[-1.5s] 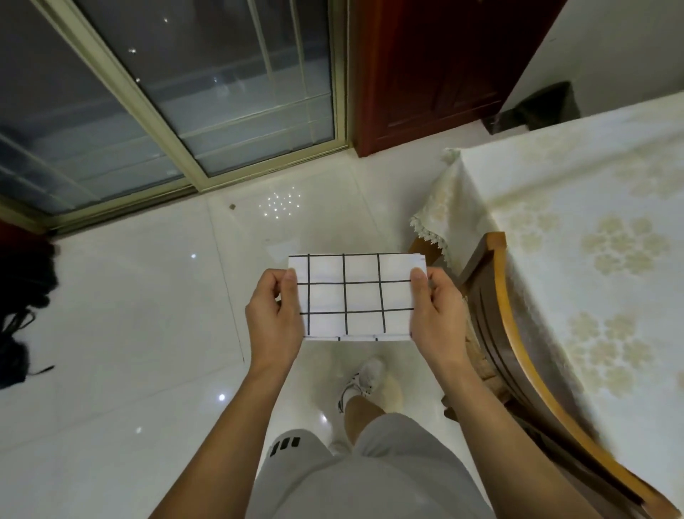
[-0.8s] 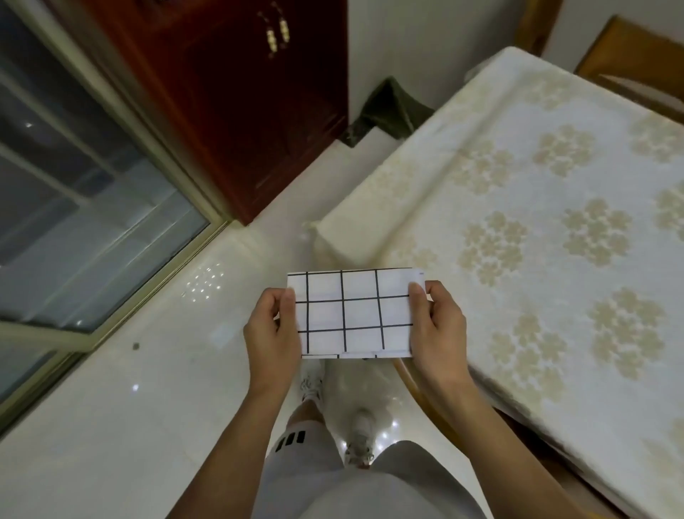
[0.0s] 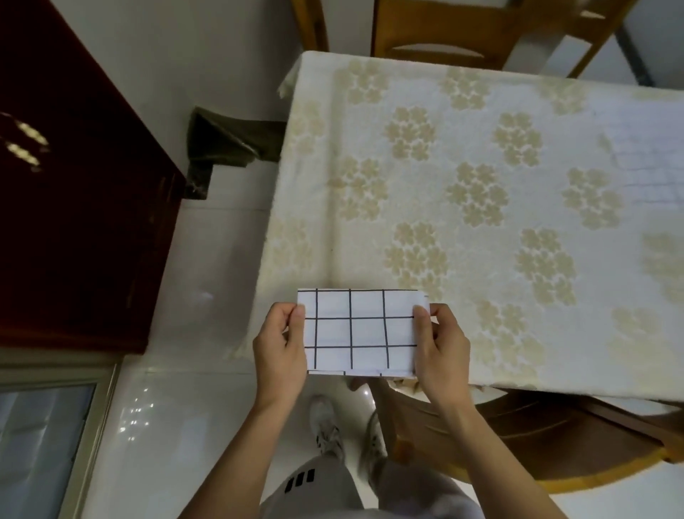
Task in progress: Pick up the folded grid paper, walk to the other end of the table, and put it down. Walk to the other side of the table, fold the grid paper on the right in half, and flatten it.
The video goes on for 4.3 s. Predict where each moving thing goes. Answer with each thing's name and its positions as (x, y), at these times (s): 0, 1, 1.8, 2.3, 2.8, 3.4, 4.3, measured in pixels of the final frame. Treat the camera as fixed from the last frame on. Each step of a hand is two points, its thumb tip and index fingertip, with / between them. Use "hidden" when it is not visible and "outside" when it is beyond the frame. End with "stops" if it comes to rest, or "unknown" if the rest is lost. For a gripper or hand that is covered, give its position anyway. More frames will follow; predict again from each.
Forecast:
white grid paper: (361, 332) (361, 280) (369, 290) (369, 290) (369, 290) (369, 290) hidden
left hand: (299, 309)/(307, 324) (318, 260)/(314, 269) (328, 242)/(318, 228) (395, 188)/(375, 118) (469, 192)/(450, 102) (563, 244)/(565, 150) outside
right hand: (420, 310)/(413, 319) (401, 270)/(406, 285) (444, 253)/(448, 247) (510, 191)/(529, 136) (586, 205)/(624, 127) (683, 298)/outside unknown

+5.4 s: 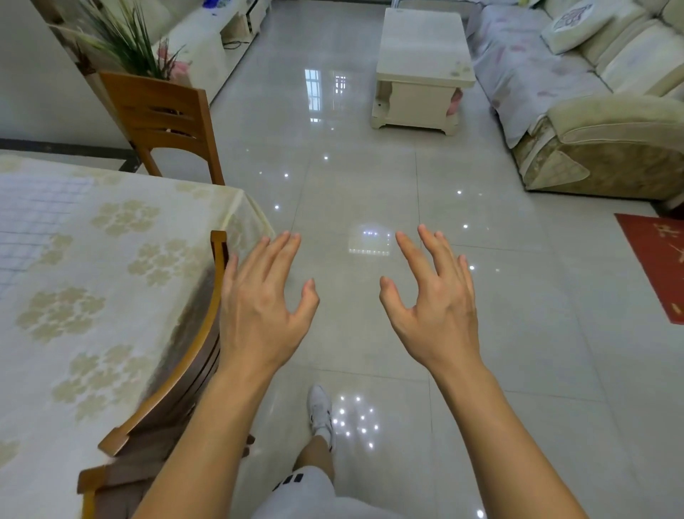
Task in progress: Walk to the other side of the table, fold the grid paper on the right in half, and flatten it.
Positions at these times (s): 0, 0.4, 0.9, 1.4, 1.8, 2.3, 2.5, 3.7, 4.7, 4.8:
left hand: (306, 281)/(292, 235) (295, 164)/(284, 136) (307, 115)/(299, 92) (315, 46)/(301, 37) (284, 52)/(267, 41) (230, 27)/(214, 19) (216, 19)/(200, 12) outside outside outside
right hand: (388, 280)/(401, 236) (358, 160)/(371, 134) (354, 108)/(364, 89) (349, 47)/(350, 34) (312, 41)/(308, 28) (258, 14)/(253, 4) (241, 9)/outside outside outside outside

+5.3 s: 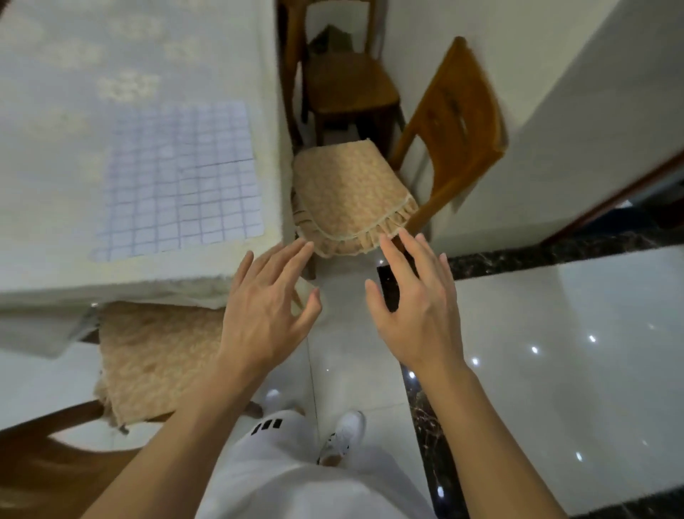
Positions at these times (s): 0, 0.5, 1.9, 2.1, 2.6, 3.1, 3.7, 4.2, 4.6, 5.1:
white grid paper: (180, 180) (180, 180) (180, 180) (180, 180) (178, 176) (172, 178) (195, 200) (196, 193) stops
left hand: (315, 290)/(307, 247) (189, 257)/(172, 227) (153, 259)/(157, 233) (150, 253)/(156, 233) (148, 244)/(154, 231) (143, 246)/(152, 229) (183, 278)/(182, 258) (175, 244)/(170, 219) (144, 194)/(152, 190) (142, 174)/(145, 157)
right hand: (371, 281)/(386, 236) (228, 228)/(224, 194) (199, 248)/(188, 225) (201, 246)/(190, 228) (213, 235)/(194, 223) (211, 233)/(192, 214) (268, 235)/(236, 228) (260, 207)/(238, 193) (221, 165)/(217, 162) (211, 150)/(205, 143)

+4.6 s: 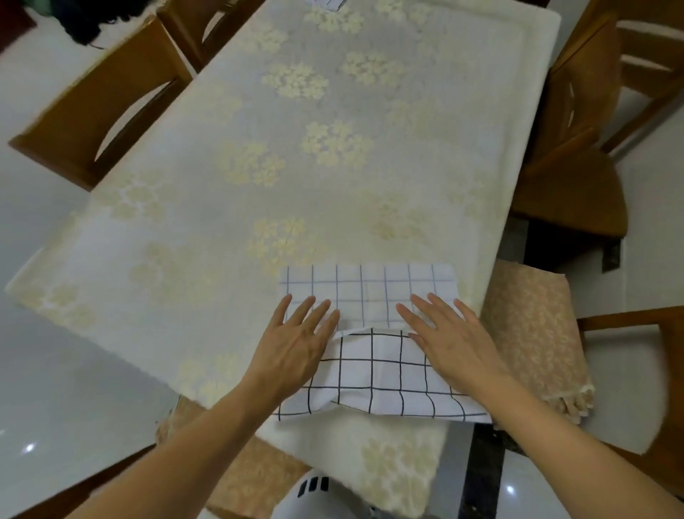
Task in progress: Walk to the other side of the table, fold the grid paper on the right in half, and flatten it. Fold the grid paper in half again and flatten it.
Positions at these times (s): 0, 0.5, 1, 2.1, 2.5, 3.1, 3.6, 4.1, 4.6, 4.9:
white grid paper: (374, 348) (365, 323) (366, 312) (365, 317) stops
left hand: (317, 340)/(324, 318) (318, 273)/(329, 251) (336, 308)/(339, 278) (326, 293)/(316, 261) (353, 293)/(343, 258) (328, 340)/(311, 303) (322, 338)/(302, 303) (281, 348)/(252, 337) (282, 335)/(256, 334) (277, 338)/(261, 340)
right hand: (419, 335)/(411, 312) (405, 278)/(399, 257) (407, 291)/(415, 264) (401, 292)/(414, 262) (371, 285)/(383, 251) (406, 332)/(424, 299) (392, 321)/(397, 285) (322, 299)/(302, 284) (288, 312)/(267, 301) (274, 301)/(271, 296)

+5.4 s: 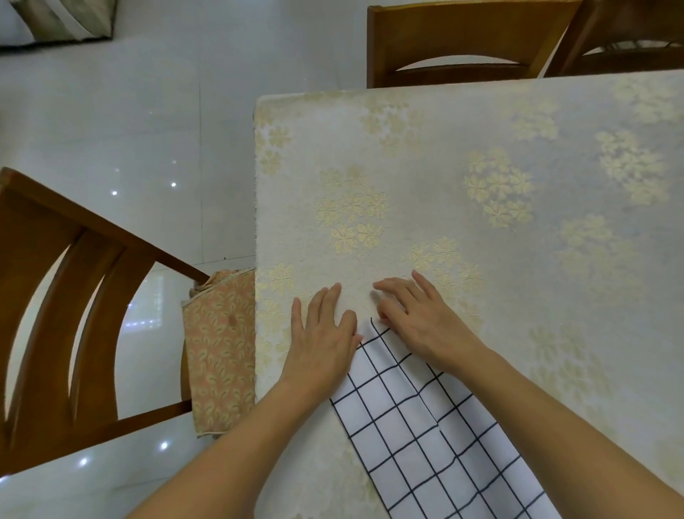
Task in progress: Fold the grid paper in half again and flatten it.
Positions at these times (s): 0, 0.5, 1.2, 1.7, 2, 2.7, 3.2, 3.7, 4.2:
white grid paper: (433, 433) (429, 432) (434, 432) (410, 410) (395, 389) (383, 384) (408, 450) (437, 484) (419, 447)
left hand: (355, 335)/(343, 333) (342, 350)/(326, 337) (350, 344)/(344, 337) (332, 313)/(333, 306) (331, 291)/(323, 282) (311, 300)/(308, 289) (344, 380)/(341, 361) outside/(409, 516) outside
right hand: (382, 316)/(383, 301) (380, 322)/(380, 307) (385, 324)/(385, 319) (384, 306)/(376, 303) (360, 282)/(366, 279) (369, 286)/(361, 278) (424, 341)/(395, 316) (505, 460)/(467, 435) outside/(485, 469)

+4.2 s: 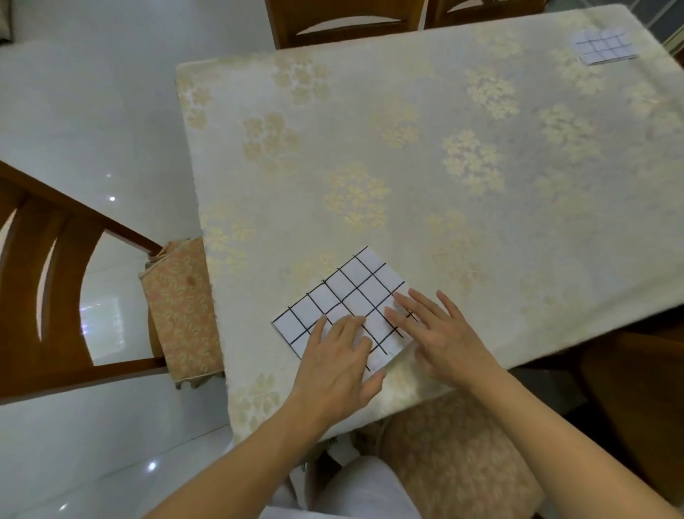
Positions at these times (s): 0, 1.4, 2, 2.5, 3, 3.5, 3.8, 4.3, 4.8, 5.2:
white grid paper: (347, 310) (346, 328) (346, 328) (346, 328) (346, 328) (347, 332) (345, 335) (348, 329) (349, 331) (358, 318)
left hand: (380, 371)/(357, 356) (335, 326)/(305, 287) (344, 355)/(321, 310) (346, 316)/(356, 281) (357, 279)/(379, 257) (381, 267)/(387, 256) (382, 271)/(382, 262) (385, 269)/(390, 262) (391, 275)/(394, 267) (397, 270)/(412, 262)
right hand: (421, 341)/(393, 309) (349, 284)/(360, 246) (367, 310)/(385, 271) (394, 312)/(418, 287) (401, 310)/(428, 292) (402, 303)/(412, 298) (397, 300)/(410, 292) (400, 293)/(412, 292) (404, 290)/(409, 294) (406, 281)/(412, 271)

